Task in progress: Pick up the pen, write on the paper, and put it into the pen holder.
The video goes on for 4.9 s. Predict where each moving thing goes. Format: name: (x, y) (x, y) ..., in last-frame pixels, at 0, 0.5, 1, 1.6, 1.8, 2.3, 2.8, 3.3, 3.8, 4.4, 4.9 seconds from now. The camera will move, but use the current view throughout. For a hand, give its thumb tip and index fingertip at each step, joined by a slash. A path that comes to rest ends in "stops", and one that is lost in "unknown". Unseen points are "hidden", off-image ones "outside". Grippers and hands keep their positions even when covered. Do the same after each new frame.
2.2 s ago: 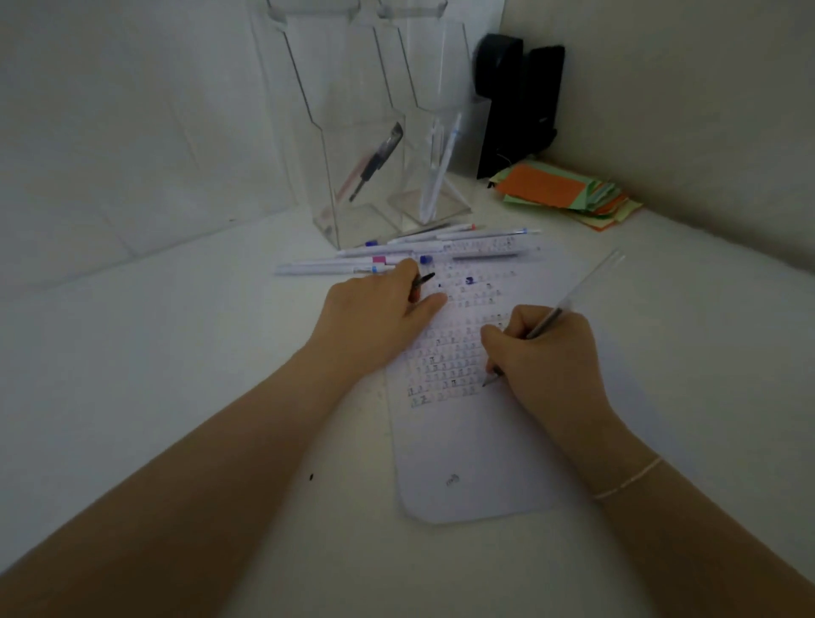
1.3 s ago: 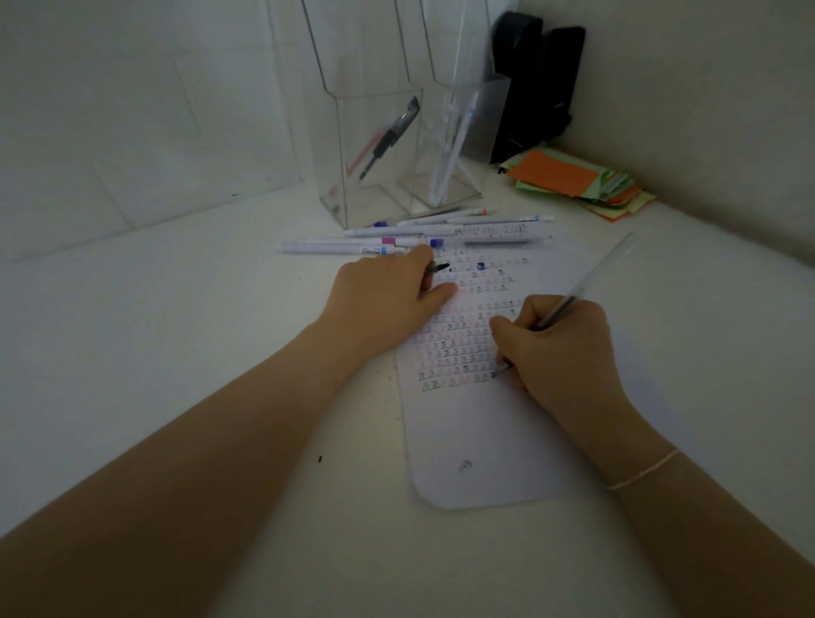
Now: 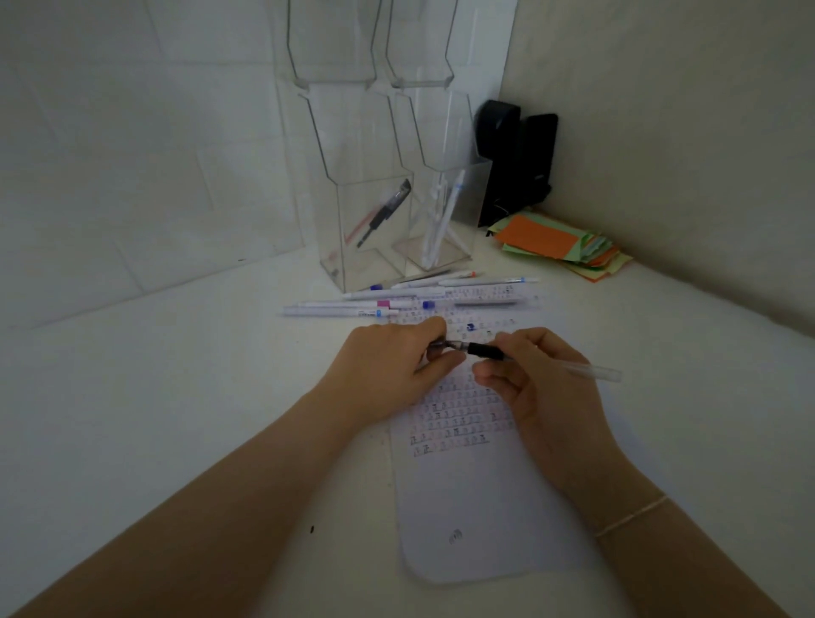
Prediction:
clear pen with black grip and cap: (532, 361) (522, 361) (470, 326) (424, 162) (409, 36) (356, 222) (372, 215) stops
white click pen with blue label: (337, 312) (337, 312) (337, 312) (337, 312) (337, 312) (337, 312) (390, 277) (424, 276) (488, 287) (553, 366) (567, 377)
left hand: (461, 352)/(431, 354) (470, 365)/(453, 371) (425, 304)/(427, 317) (364, 261)/(360, 239) (373, 313)/(373, 301) (366, 315)/(375, 309) (390, 287)/(396, 289) (442, 287)/(441, 263) (401, 299)/(413, 300) (429, 340)/(428, 332) (447, 356)/(432, 328)
right hand: (499, 335)/(503, 344) (508, 324)/(501, 346) (543, 287)/(541, 301) (417, 169)/(387, 104) (402, 12)/outside (341, 155)/(349, 167) (423, 285)/(421, 274) (461, 231)/(398, 240) (510, 207)/(528, 242) (492, 335)/(485, 352) (503, 379)/(517, 406)

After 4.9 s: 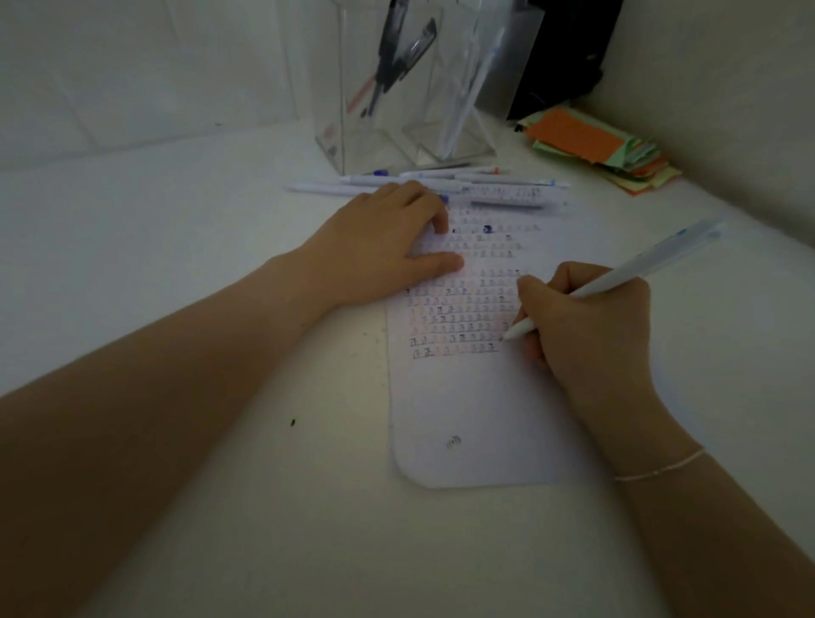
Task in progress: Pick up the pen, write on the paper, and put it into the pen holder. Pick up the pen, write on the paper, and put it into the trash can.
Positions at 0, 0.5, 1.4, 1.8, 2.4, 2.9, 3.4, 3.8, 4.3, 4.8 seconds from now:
white click pen with blue label: (611, 279) (607, 277) (606, 273) (630, 258) (598, 229) outside (465, 82) (472, 76) stops
white pen with pink band: (350, 191) (350, 191) (350, 191) (350, 191) (350, 191) (350, 191) (386, 192) (387, 200) (489, 175) (474, 174)
left hand: (460, 256)/(444, 224) (460, 256)/(443, 225) (461, 255)/(446, 221) (521, 252)/(514, 237) (513, 272)/(491, 274) (386, 178)/(388, 172) (377, 192)/(387, 200) (373, 205)/(386, 200) (478, 174)/(486, 184) (465, 171)/(459, 121)
right hand: (522, 286)/(534, 317) (524, 290)/(539, 318) (526, 280)/(546, 314) (557, 225)/(544, 251) (646, 185)/(586, 234) outside outside/(479, 16) outside (520, 131)/(495, 157) (477, 166)/(455, 166)

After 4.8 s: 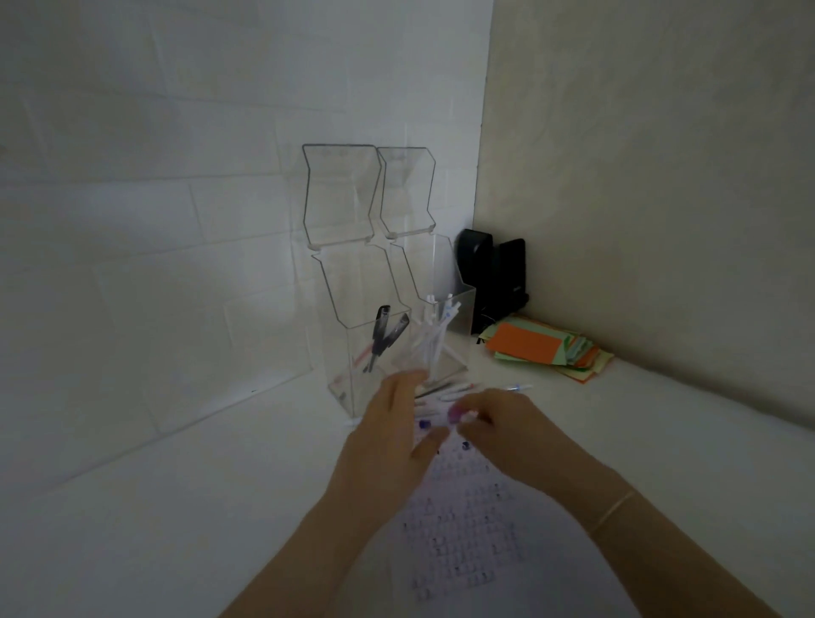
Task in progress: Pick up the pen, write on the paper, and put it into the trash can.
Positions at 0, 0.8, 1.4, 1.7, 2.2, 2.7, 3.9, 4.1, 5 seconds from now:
white pen with pink band: (455, 414) (488, 407) (539, 424) (561, 501) (548, 521) (549, 516) (538, 510) (525, 498) outside
left hand: (448, 420)/(436, 383) (468, 424)/(471, 479) (454, 444)/(409, 469) (481, 489)/(424, 492) (483, 497)/(422, 494) (482, 498)/(422, 495) (486, 498)/(461, 512) (475, 473)/(463, 503) outside
right hand: (456, 410)/(440, 410) (433, 399)/(458, 434) (477, 406)/(487, 433) (501, 494)/(522, 527) (495, 511)/(516, 540) (499, 511)/(521, 541) (506, 481)/(514, 494) (539, 449)/(507, 485) outside

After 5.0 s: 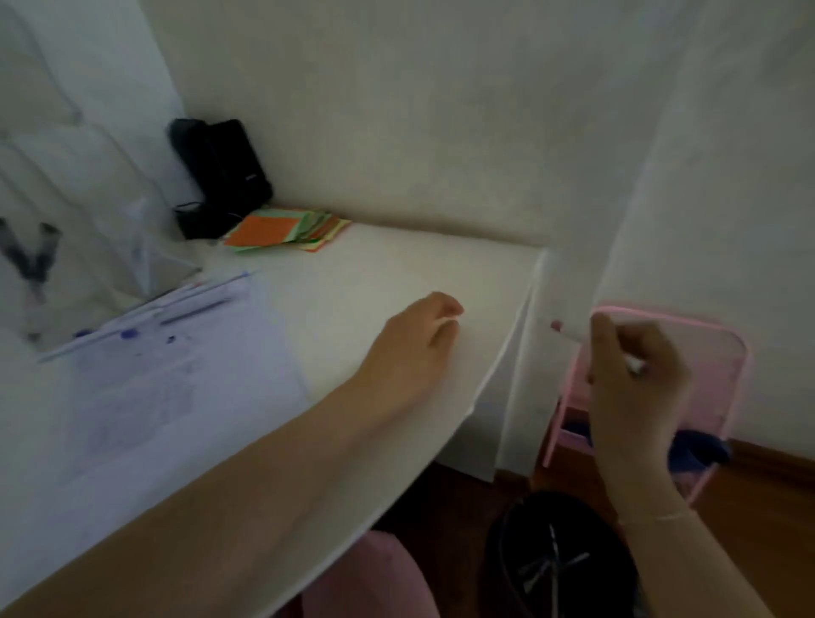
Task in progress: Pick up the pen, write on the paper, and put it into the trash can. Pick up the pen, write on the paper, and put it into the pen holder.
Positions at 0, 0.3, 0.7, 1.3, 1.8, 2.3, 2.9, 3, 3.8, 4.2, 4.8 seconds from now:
white pen with pink band: (609, 352) (573, 529) (564, 548) hidden hidden hidden hidden hidden hidden hidden hidden
clear pen with blue end plug: (185, 315) (185, 315) (185, 315) (185, 315) (173, 319) (149, 254) (159, 284) (159, 283) (213, 321) (222, 338) (227, 339)
left hand: (452, 319)/(462, 318) (483, 338)/(489, 321) (482, 338)/(486, 325) (126, 333)/(152, 323) (105, 363)/(108, 329) (93, 305)/(136, 319) (136, 326)/(143, 338) (130, 324)/(136, 335) (170, 375)/(121, 366) stops
right hand: (597, 316)/(585, 341) (572, 510)/(568, 520) (596, 479)/(586, 480) (211, 268)/(191, 257) (171, 317)/(161, 311) (125, 250)/(136, 240) (110, 276)/(117, 318) (109, 271)/(114, 315) (137, 344)/(150, 368) (172, 371)/(182, 395) (170, 376)/(200, 390)

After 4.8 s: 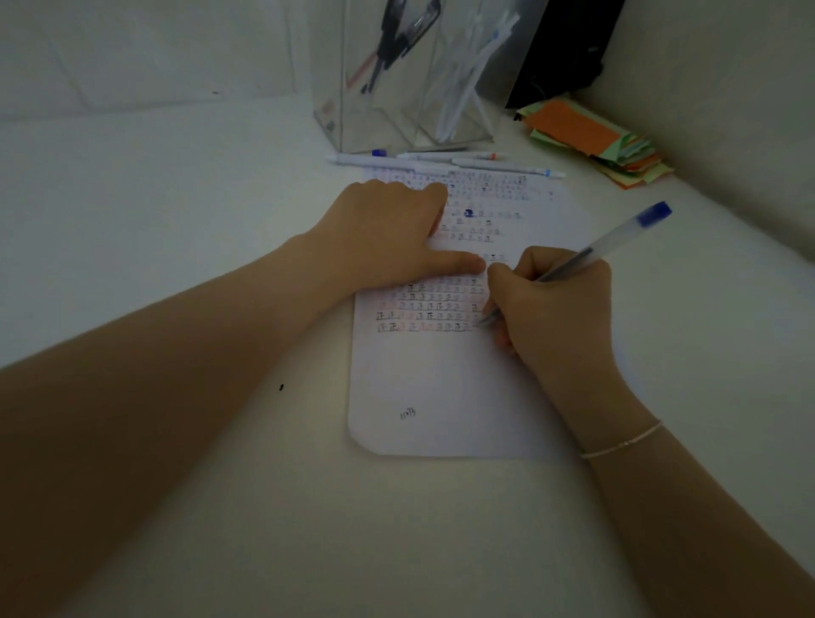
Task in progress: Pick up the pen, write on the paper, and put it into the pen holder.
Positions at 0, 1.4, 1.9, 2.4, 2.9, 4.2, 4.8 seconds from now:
clear pen with blue end plug: (576, 262) (570, 219) (544, 210) (534, 213) (521, 203) outside (390, 64)
left hand: (482, 262)/(424, 223) (458, 210)/(471, 187) (465, 217)/(479, 195) (469, 222)/(479, 201) (472, 162)/(442, 184) (369, 174)/(379, 153) (363, 160)/(374, 147)
right hand: (494, 267)/(511, 301) (539, 171)/(531, 192) (504, 167)/(511, 204) (486, 168)/(494, 201) (512, 164)/(475, 190) outside outside

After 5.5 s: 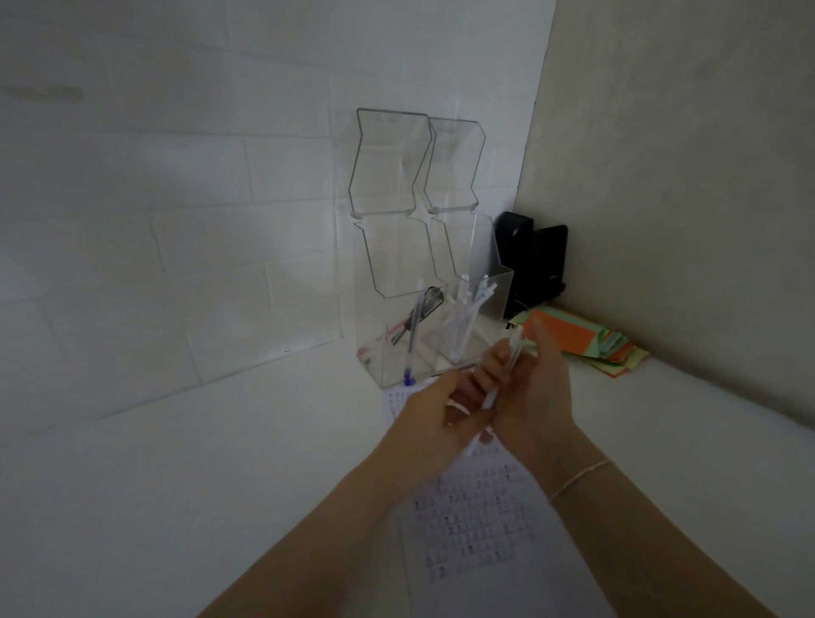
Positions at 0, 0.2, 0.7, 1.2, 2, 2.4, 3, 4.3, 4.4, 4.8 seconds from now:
white click pen with blue label: (494, 390) (507, 390) (519, 396) (590, 467) (584, 488) (584, 489) (607, 477) (564, 246) (535, 190) (466, 308)
left hand: (485, 408)/(485, 406) (494, 410)/(493, 406) (484, 403)/(485, 420) (496, 472)/(497, 418) (496, 471)/(495, 417) (497, 471)/(495, 418) (508, 450)/(509, 440) (473, 392)/(481, 390) (446, 383)/(458, 378) (425, 382)/(432, 379)
right hand: (522, 318)/(504, 360) (516, 319)/(523, 345) (484, 358)/(491, 402) (505, 450)/(523, 473) (526, 484)/(543, 512) (526, 484)/(541, 512) (534, 448)/(552, 483) (584, 203)/(550, 241) (553, 140)/(530, 177) (465, 260)/(466, 267)

